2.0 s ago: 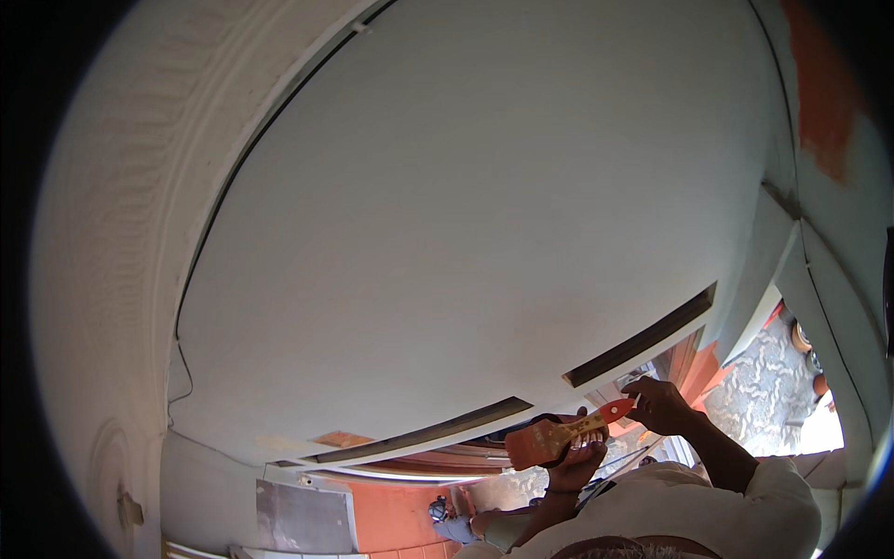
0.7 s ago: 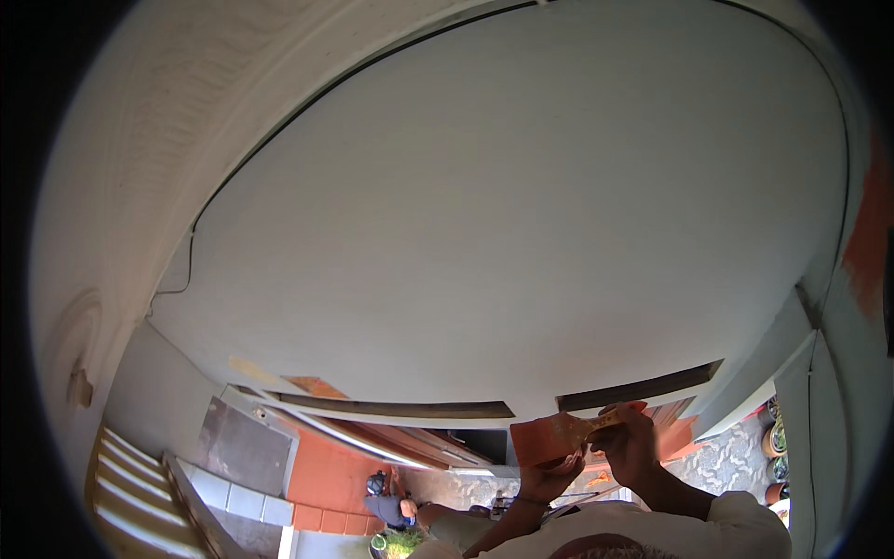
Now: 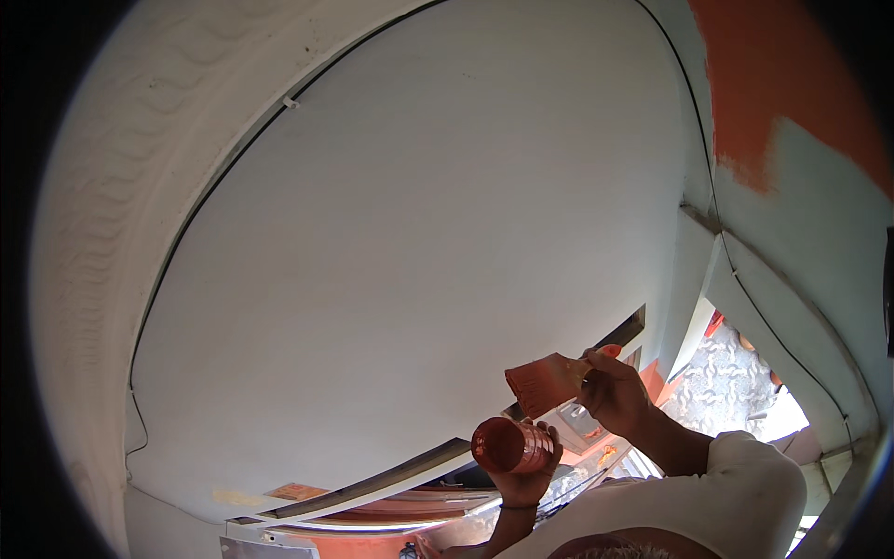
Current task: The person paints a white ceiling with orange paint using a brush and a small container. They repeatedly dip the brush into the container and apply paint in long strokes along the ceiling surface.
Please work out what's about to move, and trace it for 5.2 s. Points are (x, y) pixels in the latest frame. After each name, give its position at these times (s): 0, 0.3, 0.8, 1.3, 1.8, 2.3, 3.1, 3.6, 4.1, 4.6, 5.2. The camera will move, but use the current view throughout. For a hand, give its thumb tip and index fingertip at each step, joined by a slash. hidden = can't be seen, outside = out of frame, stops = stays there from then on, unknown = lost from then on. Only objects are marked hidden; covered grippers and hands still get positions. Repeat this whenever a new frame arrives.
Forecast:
wide paintbrush with orange-tipped handle: (566, 373) (575, 359) (582, 352) (596, 334) (629, 312) (626, 303) (601, 306) (621, 305) (604, 347) (569, 378) (555, 388)
small plastic container of orange paint: (508, 446) (510, 441) (514, 436) (525, 421) (540, 406) (546, 388) (530, 396) (542, 391) (548, 395) stops
left hand: (483, 440)/(518, 422) (490, 438)/(527, 419) (491, 431)/(529, 414) (502, 416)/(538, 400) (515, 399)/(550, 387) (520, 385)/(553, 372) (512, 392)/(542, 376) (516, 389)/(554, 372) (510, 395)/(536, 371) (506, 393)/(527, 371) (498, 395)/(521, 378)
right hand: (594, 353)/(588, 357) (606, 342)/(600, 343) (616, 335)/(611, 339) (631, 318)/(627, 314) (666, 303)/(663, 295) (663, 301)/(666, 288) (642, 292)/(641, 283) (654, 296)/(658, 286) (641, 343)/(650, 323) (588, 381)/(591, 364) (564, 396)/(558, 383)

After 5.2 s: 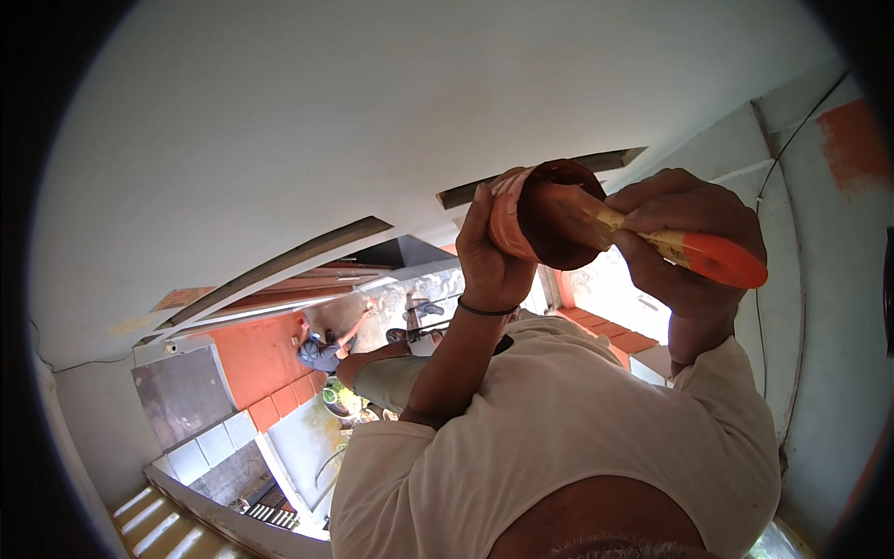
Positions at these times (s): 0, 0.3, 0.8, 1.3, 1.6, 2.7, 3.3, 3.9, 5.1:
wide paintbrush with orange-tipped handle: (615, 224) (601, 229) (594, 236) (636, 213) (634, 210) (584, 165) hidden hidden hidden
small plastic container of orange paint: (545, 214) (539, 219) (540, 223) (531, 219) (531, 219) (493, 202) (475, 241) stops
left hand: (469, 186)/(513, 171) (463, 189)/(511, 176) (464, 197)/(514, 177) (459, 197)/(501, 178) (460, 197)/(501, 178) (453, 190)/(490, 167) (436, 231)/(485, 209) (434, 232)/(486, 207) (438, 224)/(492, 206)
right hand: (616, 239)/(634, 221) (598, 244)/(615, 227) (584, 249)/(598, 230) (665, 217)/(690, 195) (675, 210)/(697, 189) (628, 144)/(608, 143) unknown

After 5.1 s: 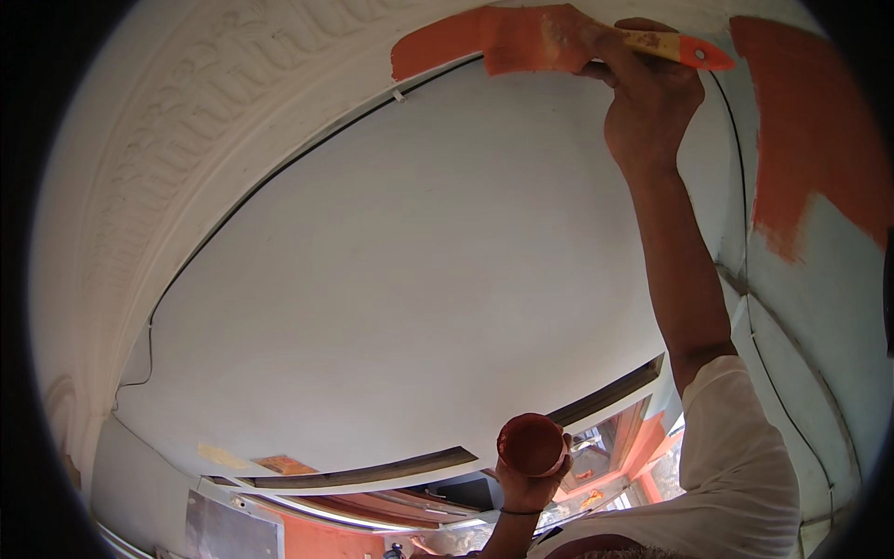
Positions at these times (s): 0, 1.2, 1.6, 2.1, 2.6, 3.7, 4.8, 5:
wide paintbrush with orange-tipped handle: (587, 41) (641, 60) (620, 46) (590, 47) (550, 64) (361, 151) (482, 107) (564, 85)
small plastic container of orange paint: (532, 446) (525, 447) (519, 448) (517, 446) (518, 449) (510, 457) stops
left hand: (505, 438)/(539, 425) (502, 438)/(535, 426) (497, 437)/(531, 425) (494, 436)/(531, 423) (491, 441)/(530, 428) (479, 455)/(517, 435) stops
right hand: (598, 34)/(606, 28) (636, 63)/(628, 43) (614, 54)/(602, 27) (598, 57)/(576, 30) (568, 73)/(539, 48) (352, 180)/(352, 166) (484, 99)/(493, 84) (549, 78)/(560, 66)

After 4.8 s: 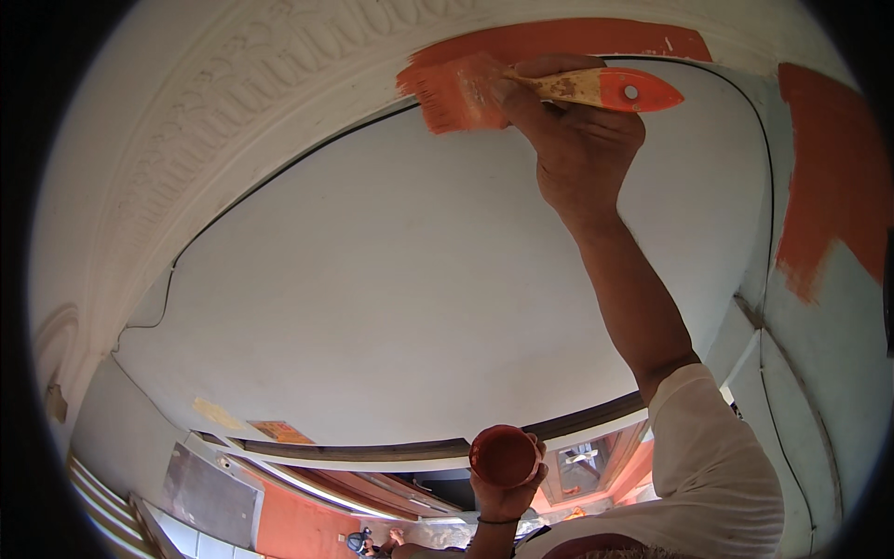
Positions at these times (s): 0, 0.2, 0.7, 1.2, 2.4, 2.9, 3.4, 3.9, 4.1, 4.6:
wide paintbrush with orange-tipped handle: (514, 91) (597, 79) (576, 73) (628, 57) (746, 77) (665, 56) (691, 52) (707, 55) (714, 56) (744, 67)
left hand: (474, 450)/(513, 430) (474, 451)/(512, 431) (468, 454)/(508, 431) (473, 442)/(510, 426) (481, 442)/(524, 431) (487, 447)/(527, 434) (483, 444)/(526, 431) (488, 438)/(529, 429) stops
right hand: (517, 83)/(527, 70) (582, 71)/(594, 60) (573, 67)/(581, 56) (638, 47)/(635, 41) (728, 73)/(735, 61) (676, 65)/(680, 51) (706, 40)/(708, 36) (722, 42)/(724, 38) (731, 45)/(734, 41) (759, 56)/(760, 54)

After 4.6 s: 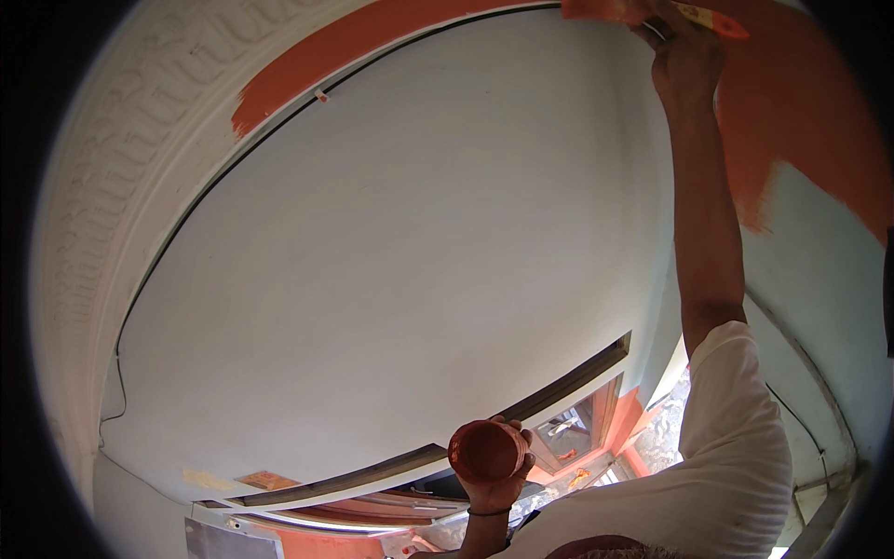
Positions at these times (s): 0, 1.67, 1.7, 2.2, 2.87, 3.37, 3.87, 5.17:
wide paintbrush with orange-tipped handle: (647, 10) (670, 11) (668, 7) (615, 2) (646, 8) (716, 24) (699, 34) (643, 20)
right hand: outside (662, 9)/(665, 6) (658, 5)/(660, 3) (612, 3)/outside (670, 10)/outside (725, 27)/(727, 19) (708, 31)/outside (625, 31)/(628, 25)

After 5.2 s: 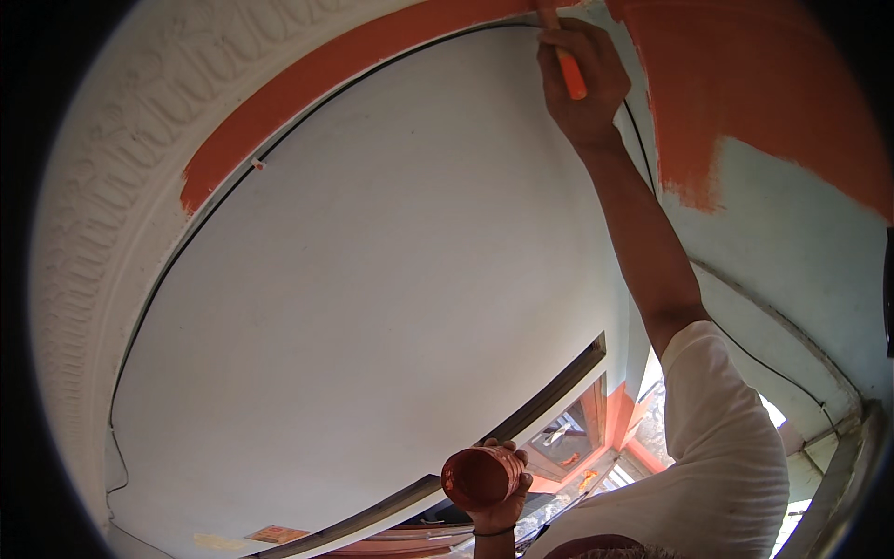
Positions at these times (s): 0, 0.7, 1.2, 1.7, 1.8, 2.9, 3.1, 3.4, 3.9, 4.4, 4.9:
wide paintbrush with orange-tipped handle: (553, 31) (578, 37) (602, 42) (585, 16) (596, 10) (513, 72) (580, 38) (497, 98) (564, 331) (540, 393) (539, 408)
small plastic container of orange paint: (481, 477) (485, 481) (483, 483) (480, 483) (479, 484) (488, 483) (488, 484) (482, 485) (509, 471) (510, 457) (509, 458)
right hand: (537, 45)/(539, 40) (565, 41)/(573, 33) (584, 44)/(592, 36) (591, 10)/(592, 3) outside (512, 77)/(522, 65) (564, 40)/(574, 31) (501, 106)/(507, 93) (582, 314)/(578, 296) (555, 386)/(554, 363) (550, 387)/(542, 376)

